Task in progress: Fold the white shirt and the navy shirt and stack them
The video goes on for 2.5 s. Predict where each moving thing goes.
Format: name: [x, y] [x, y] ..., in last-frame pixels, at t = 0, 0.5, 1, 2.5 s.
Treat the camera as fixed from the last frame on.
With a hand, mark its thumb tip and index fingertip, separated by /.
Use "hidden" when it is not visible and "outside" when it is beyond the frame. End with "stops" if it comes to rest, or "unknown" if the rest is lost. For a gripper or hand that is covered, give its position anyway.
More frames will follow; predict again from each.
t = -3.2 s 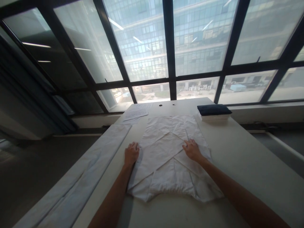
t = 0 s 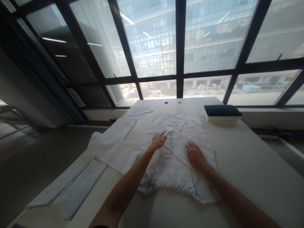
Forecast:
left hand: [165, 137]/[165, 133] [168, 134]/[170, 129] [189, 154]/[196, 150] [169, 162]/[172, 153]
right hand: [188, 152]/[186, 145] [186, 146]/[184, 139] [201, 135]/[193, 133] [195, 164]/[194, 154]

